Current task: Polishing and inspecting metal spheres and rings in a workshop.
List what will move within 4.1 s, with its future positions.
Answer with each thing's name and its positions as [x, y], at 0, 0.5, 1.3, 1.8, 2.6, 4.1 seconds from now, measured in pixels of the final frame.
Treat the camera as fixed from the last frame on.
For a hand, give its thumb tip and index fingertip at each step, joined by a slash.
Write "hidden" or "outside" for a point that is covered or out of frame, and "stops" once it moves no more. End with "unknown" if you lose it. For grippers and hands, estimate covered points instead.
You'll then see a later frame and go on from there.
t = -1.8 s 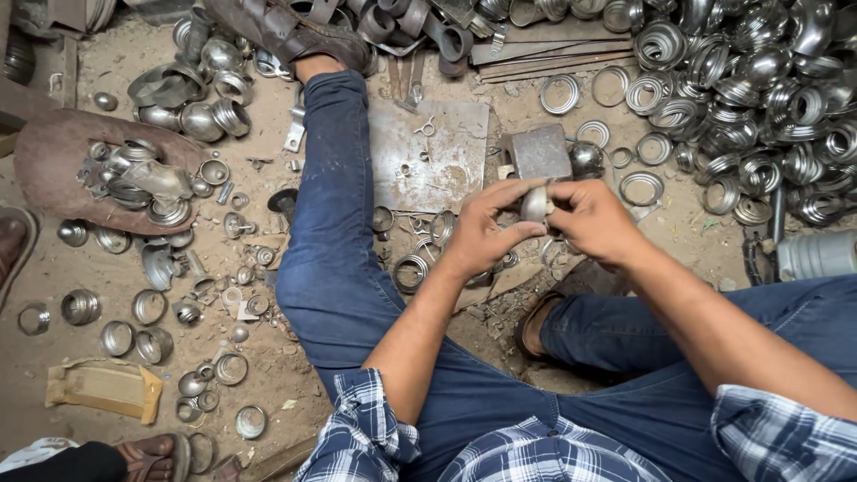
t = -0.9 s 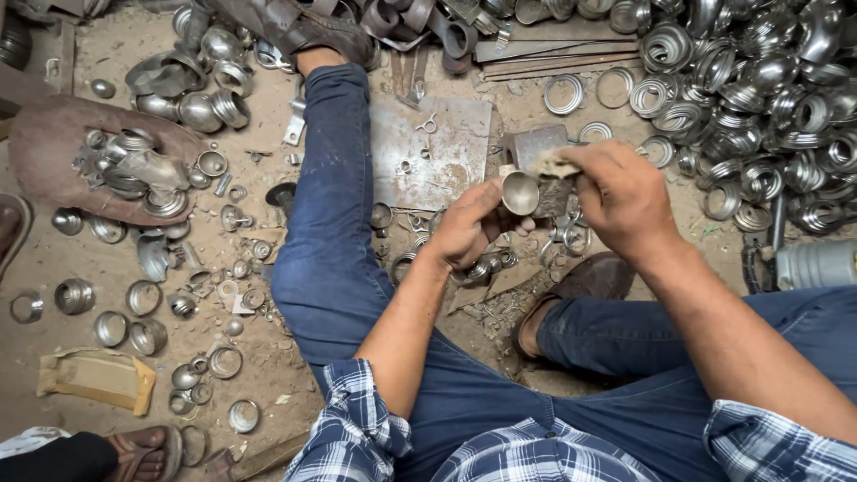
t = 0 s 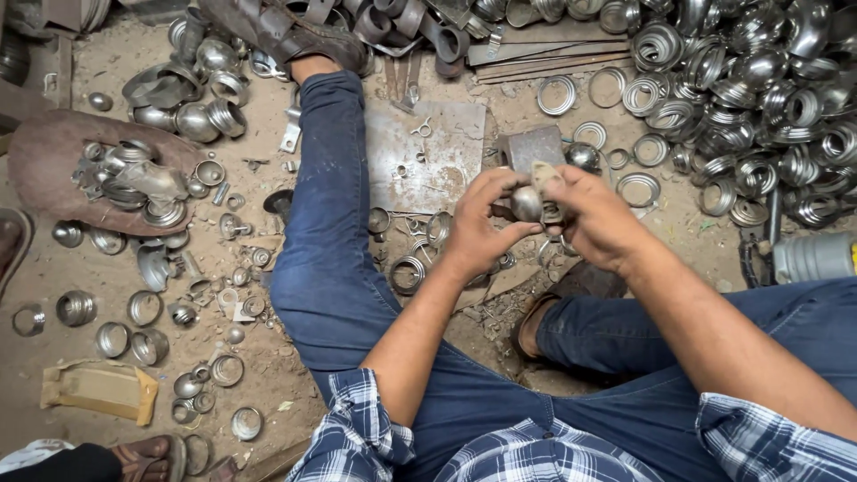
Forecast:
beige polishing rag: [548, 185] [574, 164] [539, 169] [537, 189] [553, 240] [517, 173]
large steel sphere with neck: hidden hidden hidden hidden [490, 247] [514, 203]
left hand: [542, 230]/[529, 178] [528, 206]/[527, 192] [543, 225]/[539, 210] [540, 216]/[534, 201] [472, 263]/[471, 237] [503, 185]/[508, 164]
right hand: [549, 186]/[538, 182] [563, 174]/[559, 162] [546, 180]/[544, 176] [557, 181]/[548, 187] [541, 198]/[529, 205] [553, 178]/[549, 163]

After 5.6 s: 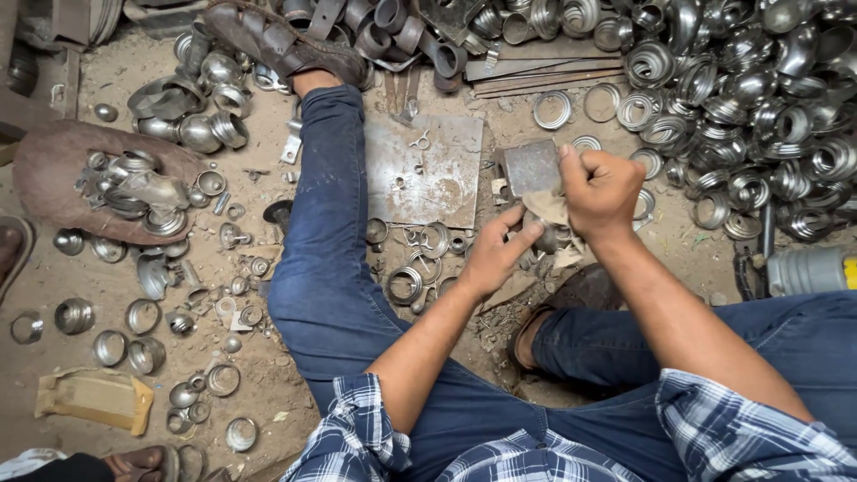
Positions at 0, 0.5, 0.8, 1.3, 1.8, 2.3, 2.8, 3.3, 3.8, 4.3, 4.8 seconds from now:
beige polishing rag: [552, 214] [567, 169] [550, 188] [529, 212] [543, 194] [538, 187] [502, 205] [515, 209] [550, 201] [533, 178] [512, 198]
large steel sphere with neck: [541, 234] [534, 210] [528, 244] [523, 257] [522, 256] [520, 244] [500, 231] [519, 224] [517, 224] [527, 215] [508, 222]
left hand: [538, 225]/[547, 208] [500, 198]/[526, 189] [501, 197]/[520, 198] [509, 208]/[514, 208] [514, 211]/[513, 212] [503, 203]/[502, 199] [476, 201]/[487, 191] [487, 212]/[497, 196] [476, 206]/[488, 192] [499, 201]/[497, 198] [478, 201]/[487, 191]
right hand: [563, 147]/[579, 186] [578, 152]/[588, 144] [551, 184]/[560, 142] [538, 215]/[532, 177] [549, 193]/[548, 176] [553, 188]/[549, 181] [513, 226]/[515, 204] [531, 193]/[516, 191] [539, 196]/[525, 188] [563, 174]/[535, 178] [536, 195]/[529, 188]

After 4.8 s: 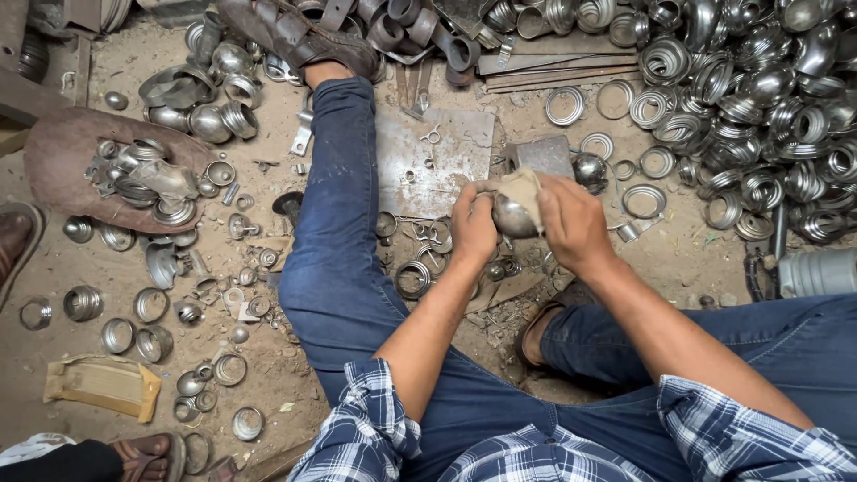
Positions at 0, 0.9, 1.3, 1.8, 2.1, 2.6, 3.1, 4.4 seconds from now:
beige polishing rag: [522, 190] [511, 189] [506, 188] [538, 205] [557, 232] [521, 197] hidden [527, 200]
large steel sphere with neck: [517, 214] [531, 213] [495, 202] [526, 216] [537, 212] [514, 216] [529, 212] [524, 230]
left hand: [488, 193]/[497, 183] [504, 201]/[508, 192] [468, 186]/[482, 184] [505, 203]/[523, 218] [514, 201]/[516, 197] [491, 190]/[504, 200] [509, 197]/[511, 203] [539, 254]/[529, 203]
right hand: [547, 188]/[539, 181] [556, 178]/[529, 193] [526, 230]/[500, 204] [522, 199]/[529, 181] [558, 177]/[538, 184] [515, 229]/[510, 199] [553, 186]/[544, 190] [534, 220]/[527, 192]

